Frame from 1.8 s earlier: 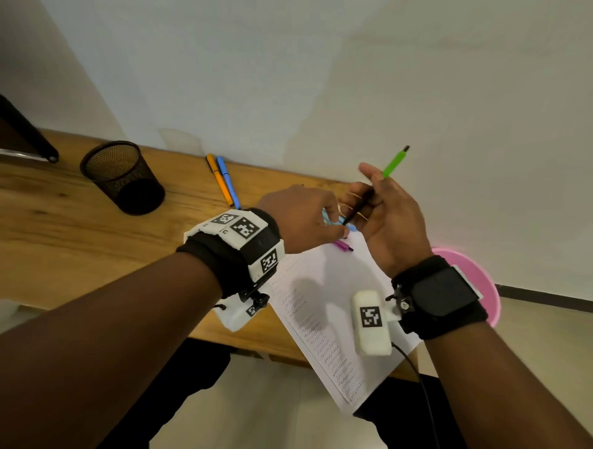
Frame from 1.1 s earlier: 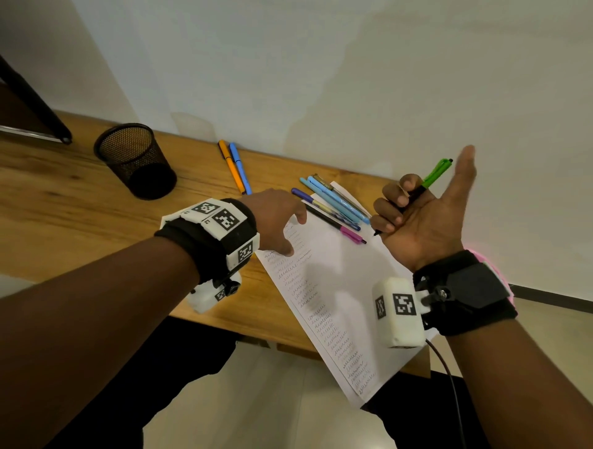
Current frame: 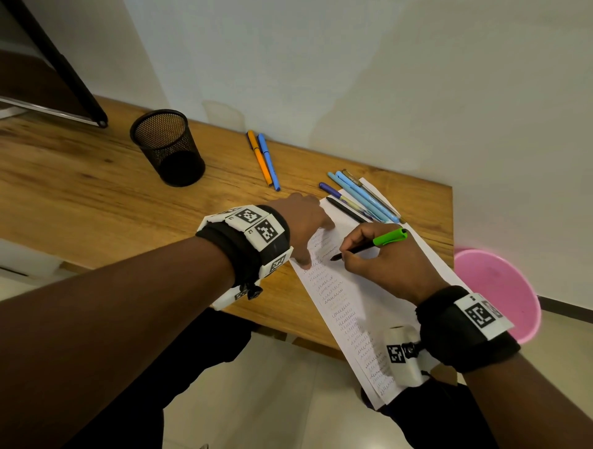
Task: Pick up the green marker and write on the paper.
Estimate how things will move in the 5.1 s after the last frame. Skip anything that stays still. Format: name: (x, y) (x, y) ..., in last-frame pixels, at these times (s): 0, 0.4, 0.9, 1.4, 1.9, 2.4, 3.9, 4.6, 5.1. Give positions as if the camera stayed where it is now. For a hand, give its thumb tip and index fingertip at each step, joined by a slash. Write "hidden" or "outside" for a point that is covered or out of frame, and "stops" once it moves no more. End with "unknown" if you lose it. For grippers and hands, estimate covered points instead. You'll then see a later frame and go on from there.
green and black marker: (371, 244) (369, 247) (370, 246) (373, 244) (377, 241) (379, 239) (421, 212) (372, 231) (373, 228)
left hand: (308, 266)/(331, 221) (308, 266)/(331, 221) (307, 266)/(330, 222) (308, 264)/(331, 221) (309, 265)/(332, 220) (309, 264)/(332, 219) (311, 265)/(334, 220) (311, 265)/(333, 219) (323, 251)/(333, 218)
right hand: (342, 254)/(341, 247) (340, 258)/(340, 251) (342, 257)/(342, 250) (345, 255)/(345, 249) (350, 252)/(348, 247) (353, 249)/(352, 245) (450, 163)/(421, 178) (381, 241)/(382, 241) (384, 234)/(374, 232)

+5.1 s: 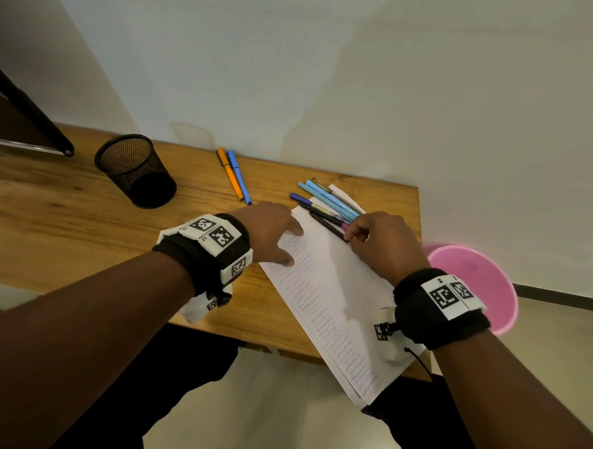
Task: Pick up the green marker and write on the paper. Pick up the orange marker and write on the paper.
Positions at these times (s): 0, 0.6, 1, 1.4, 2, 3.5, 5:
orange marker: (230, 174) (232, 174) (217, 173) (221, 123) (380, 191) (366, 199) (345, 258)
orange marker cap: (223, 157) (225, 156) (215, 159) hidden hidden (324, 204) (306, 254)
left hand: (295, 260)/(304, 226) (237, 186)/(237, 182) (228, 196)/(224, 191) (217, 100)/(213, 109) (371, 189)/(375, 177) (319, 210)/(307, 216) (292, 269)/(307, 228)
right hand: (354, 238)/(344, 237) (366, 229)/(359, 231) (375, 226)/(369, 227) (357, 220)/(357, 220) (353, 198)/(341, 212) (347, 197)/(347, 199) (315, 271)/(319, 264)

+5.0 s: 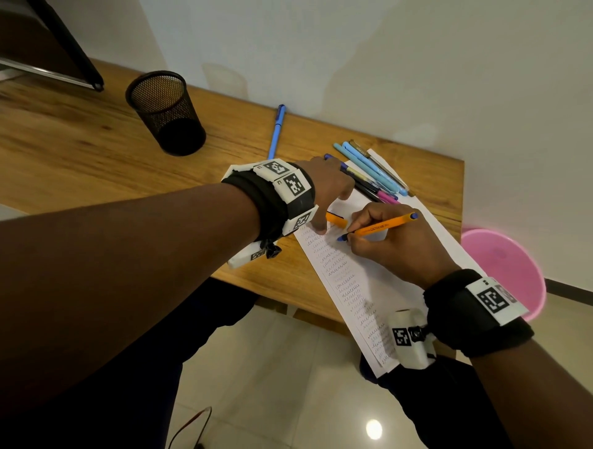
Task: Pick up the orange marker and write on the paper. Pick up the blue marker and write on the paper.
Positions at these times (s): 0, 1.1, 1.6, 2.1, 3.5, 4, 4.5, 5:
orange marker: (380, 227) (384, 222) (387, 220) (393, 218) (419, 162) (383, 181) (377, 201) (392, 208)
blue marker: (276, 132) (276, 132) (276, 132) (276, 132) (276, 132) (277, 132) (279, 132) (287, 86)
orange marker cap: (335, 219) (335, 221) (336, 221) (338, 221) (383, 150) (369, 165) (364, 184) (368, 185)
blue marker cap: (280, 115) (280, 115) (280, 115) (280, 115) (280, 115) (282, 115) (284, 115) (269, 57)
left hand: (320, 233)/(339, 193) (320, 233)/(338, 195) (320, 234)/(338, 195) (326, 230)/(336, 201) (360, 168)/(362, 153) (311, 145)/(315, 126) (276, 158)/(260, 149) (282, 60)/(265, 85)
right hand: (347, 237)/(351, 231) (353, 231)/(356, 226) (357, 229)/(359, 225) (361, 225)/(363, 222) (396, 159)/(390, 166) (395, 185)/(399, 192) (384, 214)/(391, 216) (385, 189)/(396, 198)

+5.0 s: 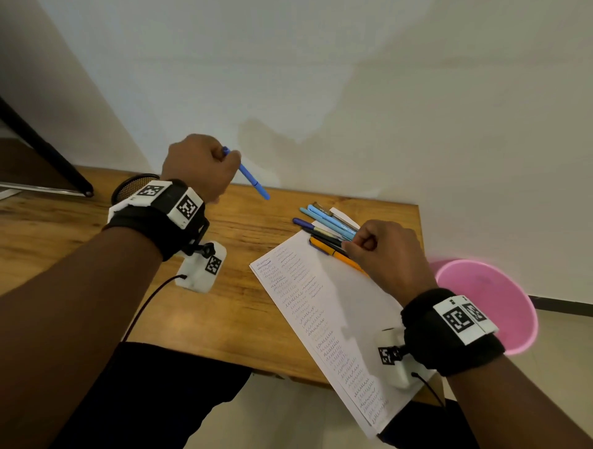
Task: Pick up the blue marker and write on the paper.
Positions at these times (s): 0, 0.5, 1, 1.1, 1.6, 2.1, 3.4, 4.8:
blue marker: (246, 172) (335, 234) (372, 223) (372, 225) (377, 227) (356, 266) (357, 275) (392, 231)
blue marker cap: (228, 153) (342, 205) (334, 229) (334, 231) (332, 236) (299, 255) (304, 260) (301, 223)
left hand: (237, 155)/(228, 174) (347, 208)/(319, 218) (333, 235)/(326, 233) (334, 240)/(326, 239) (331, 243)/(326, 250) (300, 261)/(296, 249) (292, 284)/(301, 246) (295, 232)/(294, 219)
right hand: (346, 245)/(357, 251) (323, 238)/(327, 249) (344, 231)/(346, 222) (343, 238)/(345, 225) (353, 235)/(353, 230) (326, 280)/(325, 282) (326, 290)/(331, 281) (357, 234)/(360, 231)

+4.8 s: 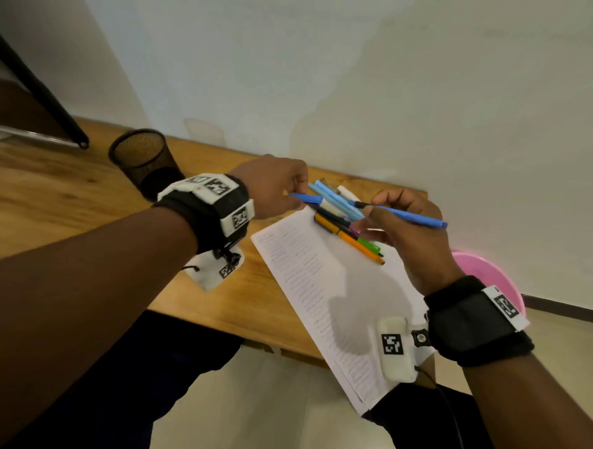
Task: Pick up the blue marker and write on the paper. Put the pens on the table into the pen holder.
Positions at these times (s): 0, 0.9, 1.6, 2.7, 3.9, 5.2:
green and black marker: (353, 236) (353, 236) (353, 236) (353, 236) hidden (326, 238)
orange marker: (349, 240) (349, 240) (349, 240) (349, 240) (331, 234) (342, 226)
blue marker: (401, 215) (381, 190) (401, 189) (449, 294) hidden hidden
blue marker cap: (308, 198) (345, 186) (365, 191) hidden hidden hidden
bunch of purple and pink pens: (336, 220) (336, 220) (336, 220) (336, 220) (321, 216) (334, 200)
left hand: (301, 207)/(301, 194) (340, 193)/(339, 180) (366, 196)/(364, 182) (373, 221)/(374, 208) (319, 248)/(311, 225) (331, 202)/(320, 217)
right hand: (368, 213)/(371, 210) (374, 187)/(370, 183) (385, 190)/(376, 187) (520, 244)/(532, 240) (320, 233)/(332, 225) (325, 211)/(326, 216)

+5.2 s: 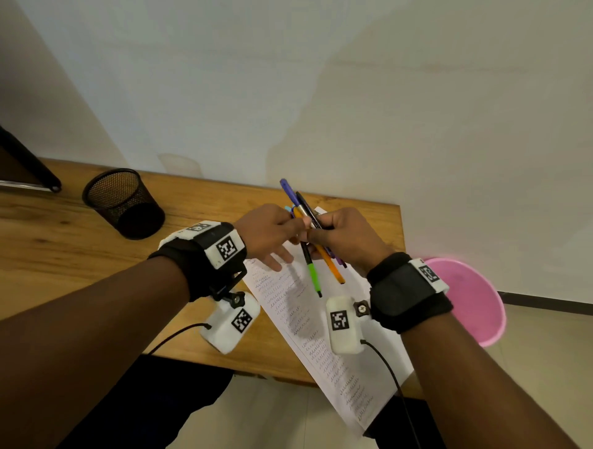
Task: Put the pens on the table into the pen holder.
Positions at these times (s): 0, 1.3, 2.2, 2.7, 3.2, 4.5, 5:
green and black marker: (308, 259) hidden (218, 181) (218, 181) (218, 181) (218, 181) hidden
orange marker: (320, 248) (118, 189) (254, 179) stops
bunch of purple and pink pens: (312, 221) (52, 148) (236, 159) stops
bunch of light blue and white pens: hidden hidden (308, 219) (312, 217) (319, 201) (241, 151) (241, 151)
black mesh pen holder: (125, 204) (119, 205) (239, 190) (259, 191) (257, 191) (257, 192) (264, 194)
white paper sheets with scribbles: (336, 322) (336, 322) (336, 322) (336, 322) (336, 322) (336, 322) (336, 305)
left hand: (308, 224)/(300, 239) (83, 171)/(85, 167) (242, 200)/(217, 171) (269, 198)/(237, 144) (266, 191)/(228, 148) (268, 178)/(233, 145) (283, 204)/(236, 134)
right hand: (304, 233)/(305, 237) (102, 169)/(113, 171) (317, 213)/(327, 207) (322, 231)/(329, 220) (331, 213)/(334, 211) (327, 204)/(338, 196) (379, 293)/(415, 274)

